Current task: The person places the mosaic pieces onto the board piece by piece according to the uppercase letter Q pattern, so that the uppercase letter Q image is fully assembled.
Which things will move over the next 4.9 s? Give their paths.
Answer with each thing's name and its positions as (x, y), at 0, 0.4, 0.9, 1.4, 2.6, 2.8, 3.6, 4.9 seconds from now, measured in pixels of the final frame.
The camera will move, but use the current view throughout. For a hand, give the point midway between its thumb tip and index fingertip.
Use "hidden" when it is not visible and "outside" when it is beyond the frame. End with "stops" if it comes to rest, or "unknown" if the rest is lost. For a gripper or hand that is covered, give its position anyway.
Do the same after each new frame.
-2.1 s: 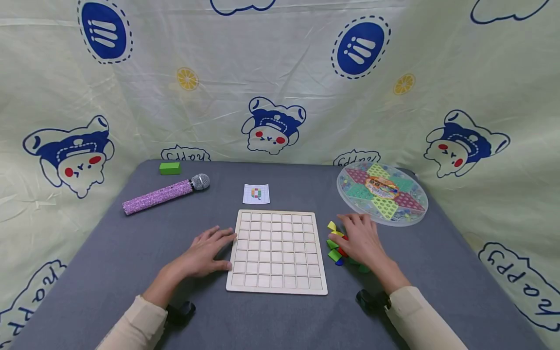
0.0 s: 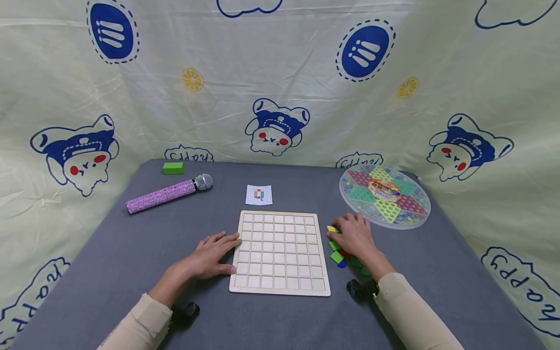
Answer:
yellow quarter-circle mosaic piece: (332, 228) (333, 228) (333, 228) (325, 225) (272, 224) (270, 225) stops
right hand: (339, 228) (344, 228) (346, 229) (338, 226) (285, 224) (282, 223) (282, 226) (343, 246)

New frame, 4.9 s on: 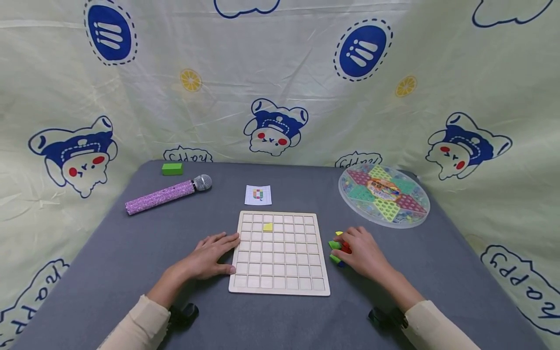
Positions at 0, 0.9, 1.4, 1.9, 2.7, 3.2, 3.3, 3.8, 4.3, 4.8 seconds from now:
red square mosaic piece: (345, 252) (345, 252) (345, 252) (344, 253) (326, 241) (289, 231) (286, 229) (280, 226) stops
right hand: (342, 246) (357, 255) (356, 253) (355, 254) (336, 241) (303, 230) (298, 229) (293, 225) (291, 227) (295, 226)

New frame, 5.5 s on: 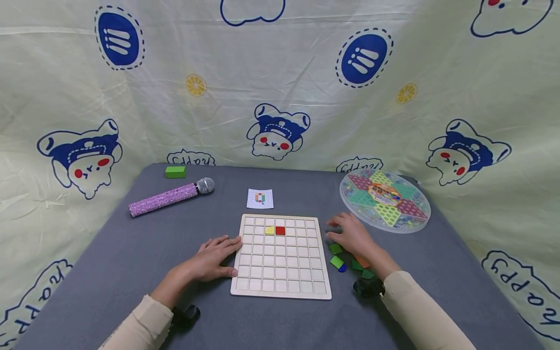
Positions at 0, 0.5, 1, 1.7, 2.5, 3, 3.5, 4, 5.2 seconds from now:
yellow quarter-circle mosaic piece: (343, 238) (343, 238) (341, 237) (342, 238) (341, 238) (330, 232) (305, 229) (292, 230) (289, 231)
right hand: (335, 230) (345, 235) (347, 235) (351, 237) (348, 237) (338, 232) (313, 230) (301, 230) (300, 230)

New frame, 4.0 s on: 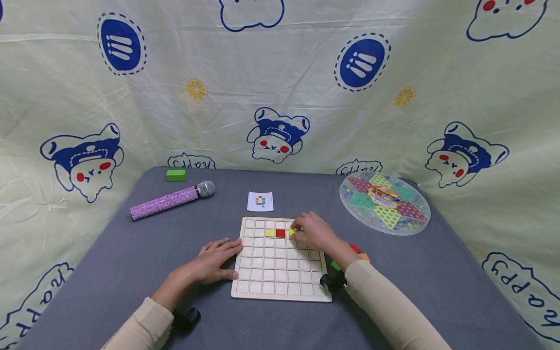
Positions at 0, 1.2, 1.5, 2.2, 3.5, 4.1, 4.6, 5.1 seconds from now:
light green square mosaic piece: hidden hidden hidden hidden (336, 251) (335, 249) (322, 243) (304, 238)
right hand: (301, 232) (300, 233) (304, 233) (337, 242) (348, 250) (346, 249) (333, 243) (316, 238)

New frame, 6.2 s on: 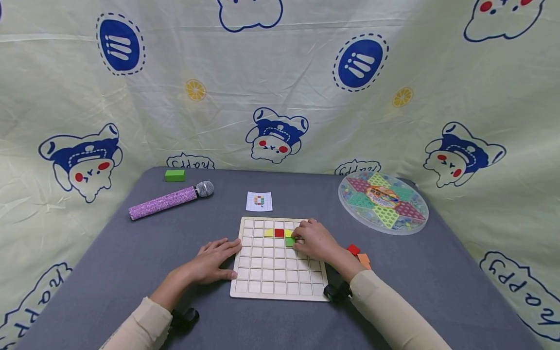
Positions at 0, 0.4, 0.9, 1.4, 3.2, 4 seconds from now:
light green square mosaic piece: (335, 264) (335, 264) (335, 264) hidden (336, 262) (310, 251)
right hand: (302, 241) (302, 240) (318, 240) (334, 253) (346, 262) (321, 250)

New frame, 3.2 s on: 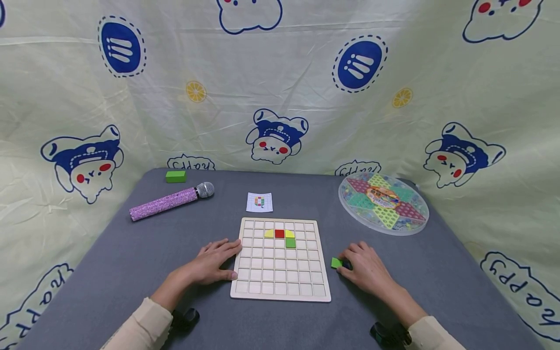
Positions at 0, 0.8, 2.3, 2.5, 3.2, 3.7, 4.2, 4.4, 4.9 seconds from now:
light green square mosaic piece: (336, 262) (310, 252) (290, 252) stops
right hand: (346, 263) (321, 250) (303, 251) (302, 251) (313, 250) (348, 254) (369, 263) (376, 264) (380, 261)

